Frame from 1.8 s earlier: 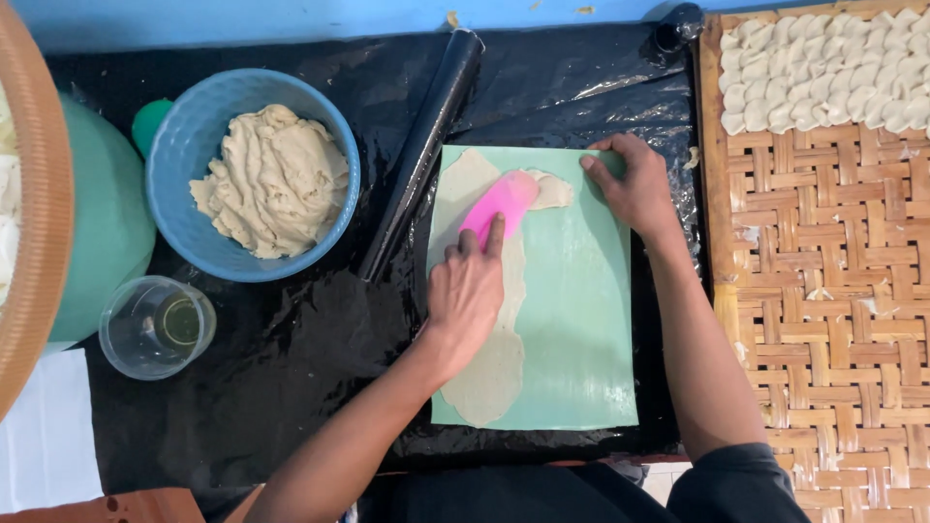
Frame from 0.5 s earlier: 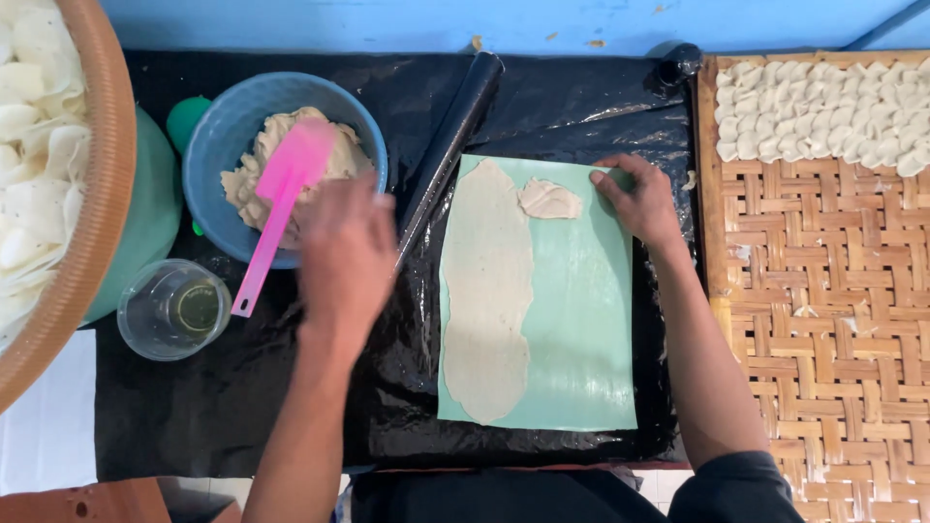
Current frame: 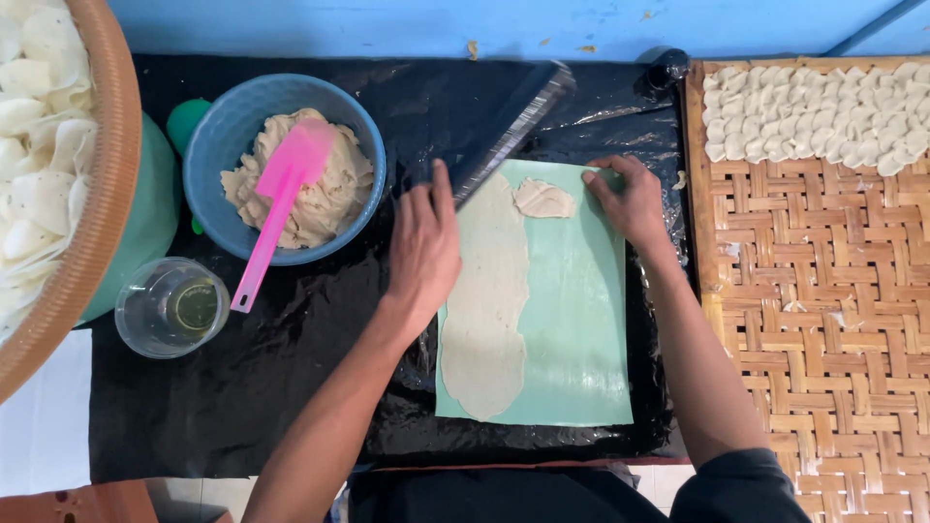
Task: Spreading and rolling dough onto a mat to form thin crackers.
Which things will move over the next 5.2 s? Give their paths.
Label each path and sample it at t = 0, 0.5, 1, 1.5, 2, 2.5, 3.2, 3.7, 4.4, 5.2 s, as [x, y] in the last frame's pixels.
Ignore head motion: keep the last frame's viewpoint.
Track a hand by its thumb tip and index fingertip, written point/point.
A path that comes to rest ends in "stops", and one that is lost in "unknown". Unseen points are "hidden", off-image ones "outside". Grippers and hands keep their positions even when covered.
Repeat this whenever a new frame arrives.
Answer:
black rolling pin: [487, 157] [529, 187] [530, 203] [535, 231] [524, 191] [520, 167] [511, 194] [518, 171] [511, 146] [531, 185]
left hand: [434, 223]/[432, 164] [473, 200]/[508, 166] [517, 254]/[515, 188] [502, 250]/[499, 210] [493, 210]/[503, 177] [509, 169]/[493, 116] [492, 222]/[492, 180] [509, 158]/[484, 105] [512, 172]/[503, 119] [524, 236]/[524, 185]
right hand: [589, 177]/[596, 167] [580, 141]/[590, 106] [586, 192]/[604, 142] [588, 278]/[587, 230] [590, 205]/[588, 175] [571, 152]/[571, 120] [557, 173]/[568, 146] [554, 123]/[567, 82] [591, 67]/[590, 57] [591, 198]/[607, 148]

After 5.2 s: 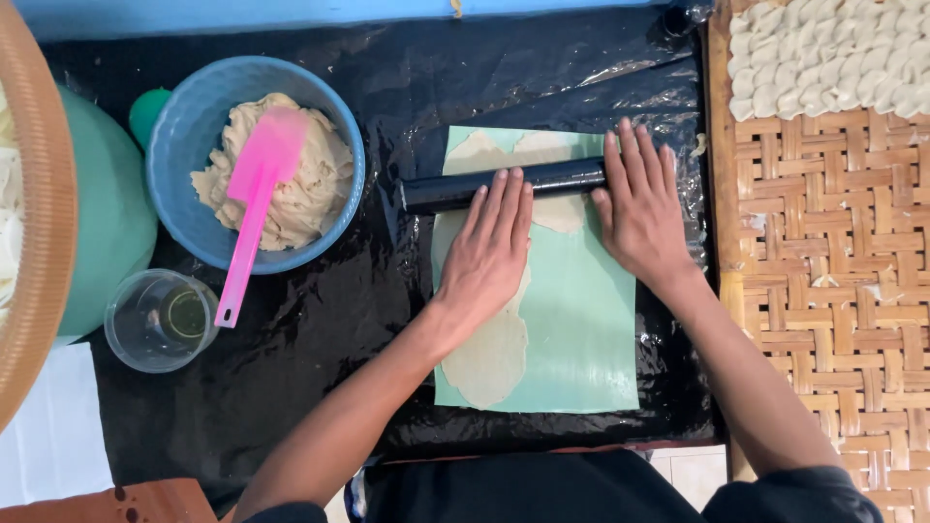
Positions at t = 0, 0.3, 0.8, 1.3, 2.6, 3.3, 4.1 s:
black rolling pin: [530, 180] [538, 206] [537, 181] [538, 212] [532, 202] [531, 179] [534, 222]
left hand: [525, 235]/[523, 182] [502, 229]/[504, 185] [517, 206]/[509, 141] [532, 264]/[508, 184] [485, 215]/[490, 186] [493, 193]/[492, 165] [519, 294]/[501, 220]
right hand: [597, 191]/[614, 134] [612, 243]/[615, 195] [596, 148]/[615, 109] [595, 230]/[616, 175] [607, 231]/[610, 187] [589, 185]/[600, 140] [597, 252]/[623, 194]

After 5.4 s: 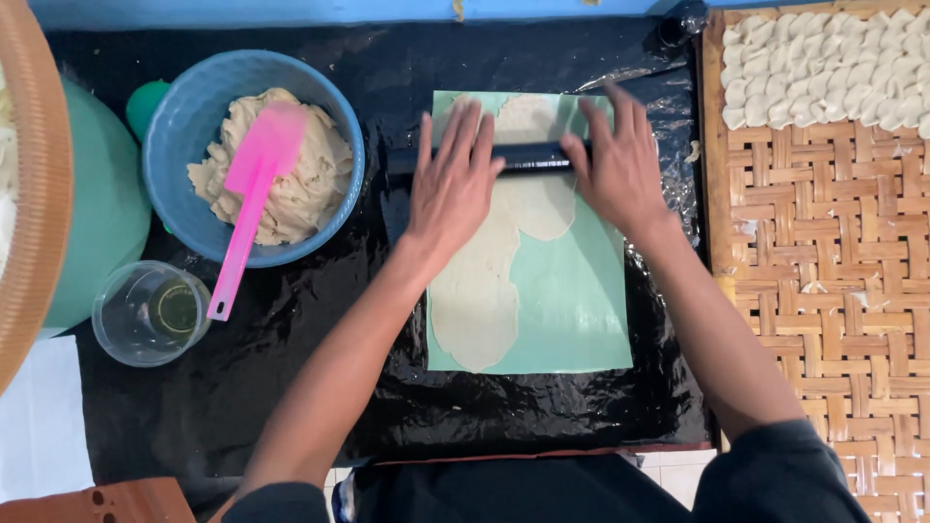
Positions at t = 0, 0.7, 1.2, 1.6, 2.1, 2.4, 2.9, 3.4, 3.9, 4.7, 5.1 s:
pink spatula: [254, 198] [254, 198] [254, 198] [254, 198] [254, 198] [254, 198] [254, 198] [254, 198] [254, 198] [254, 198] [240, 181]
black rolling pin: [520, 158] [524, 109] [524, 143] [529, 165] [529, 144] [536, 186] [534, 177] [541, 201] [545, 249] [504, 210] [500, 202]
left hand: [501, 163]/[485, 116] [516, 95]/[484, 51] [526, 186]/[506, 121] [521, 215]/[517, 166] [523, 164]/[499, 100] [523, 235]/[512, 173] [519, 195]/[505, 142] [523, 229]/[502, 165] [519, 306]/[507, 255] [459, 235]/[458, 206] [265, 197]/[230, 183]
right hand: [561, 143]/[581, 104] [553, 46]/[565, 22] [571, 128]/[589, 71] [578, 192]/[594, 136] [587, 140]/[608, 84] [595, 220]/[612, 164] [601, 153]/[611, 127] [605, 183]/[624, 132] [614, 293]/[629, 246] [578, 259]/[586, 223] [508, 235]/[511, 184]

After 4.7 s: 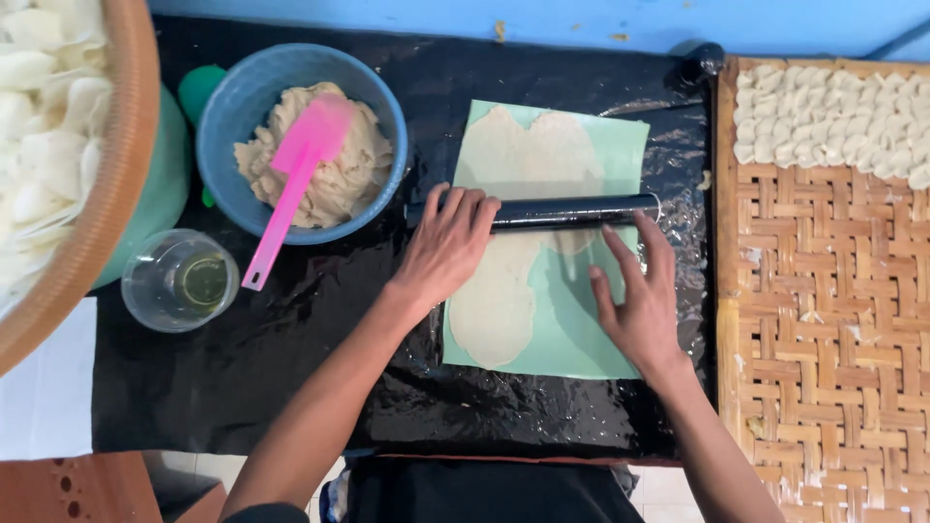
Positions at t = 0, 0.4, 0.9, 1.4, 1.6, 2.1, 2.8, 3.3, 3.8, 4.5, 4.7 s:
pink spatula: [298, 179] [292, 160] [282, 153] [284, 111] [295, 133] [307, 158] [417, 240] [512, 287] [528, 316] [547, 320] [557, 320]
black rolling pin: [535, 214] [533, 205] [534, 200] [534, 200] [534, 200] [534, 200] [529, 206] [525, 175] [518, 176] stops
small lump of dough: hidden hidden hidden hidden hidden hidden [486, 191] [560, 243] [556, 252] stops
left hand: [488, 235]/[491, 206] [312, 179]/[282, 162] [284, 153]/[285, 155] [309, 93]/[303, 100] [312, 113]/[307, 126] [339, 136]/[327, 140] [404, 255]/[407, 237] [495, 331]/[520, 278] [533, 350]/[527, 291] [550, 353]/[547, 288] [562, 352]/[553, 286]
right hand: [600, 267]/[611, 232] [536, 238]/[545, 189] [404, 165]/[431, 115] [392, 165]/[401, 138] [390, 169]/[403, 140] [392, 167]/[409, 150] [586, 217]/[596, 158] [600, 137]/[618, 100] [595, 137]/[616, 103] stops

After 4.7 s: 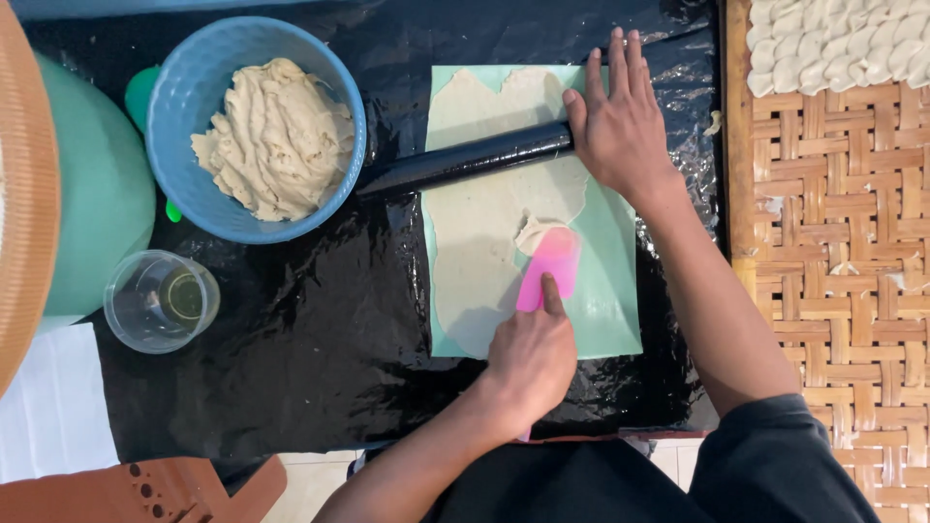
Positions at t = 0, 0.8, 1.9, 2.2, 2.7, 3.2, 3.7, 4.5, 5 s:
pink spatula: [539, 308] [463, 282] [500, 253] [512, 275] [528, 281] [537, 283] [552, 273] [217, 174] [217, 174]
black rolling pin: [490, 154] [492, 149] [490, 153] [494, 168] [490, 167] [491, 168] [490, 170] [478, 171] [500, 166]
light green mat: [532, 211] [532, 211] [532, 211] [532, 211] [532, 211] [532, 211] [532, 211] [532, 211] [533, 229]
small lump of dough: [539, 234] [533, 205] [544, 206] [555, 215] [552, 219] [556, 222] [557, 225] [541, 224] [541, 224]
left hand: [548, 340]/[536, 270] [465, 288]/[463, 251] [478, 280]/[490, 238] [504, 309]/[513, 253] [524, 318]/[529, 254] [535, 327]/[542, 259] [548, 307]/[557, 248] [459, 225]/[457, 172] [462, 192]/[470, 151]
right hand: [572, 95]/[598, 53] [577, 96]/[591, 52] [575, 95]/[585, 55] [575, 95]/[591, 54] [574, 100]/[599, 55] [574, 102]/[600, 57] [573, 105]/[599, 60] [629, 240]/[686, 220] [570, 377]/[643, 284]

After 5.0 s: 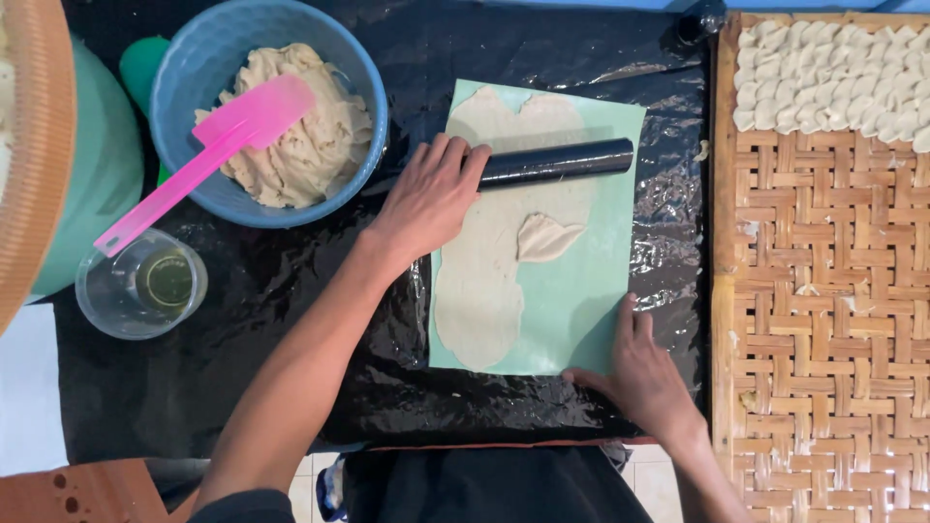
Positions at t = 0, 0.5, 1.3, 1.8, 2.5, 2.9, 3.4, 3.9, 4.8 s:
black rolling pin: [511, 169] [528, 176] [547, 177] [550, 204] [555, 214] [553, 238] [560, 217] [559, 144] [563, 170]
light green mat: [535, 232] [535, 202] [549, 196] stops
left hand: [470, 193]/[481, 152] [494, 196]/[511, 154] [546, 162]/[535, 102] [495, 222]/[543, 181] [531, 254]/[521, 180] [523, 302]/[519, 238] [524, 209]/[513, 164] [536, 104]/[515, 50] [545, 164]/[530, 102]
right hand: [563, 377]/[632, 290] [567, 338]/[635, 281] [608, 127]/[641, 78] [597, 224]/[641, 171] [612, 207]/[648, 155] [607, 283]/[629, 232] [612, 223]/[644, 174] [647, 57]/[675, 29] [626, 138]/[680, 93]

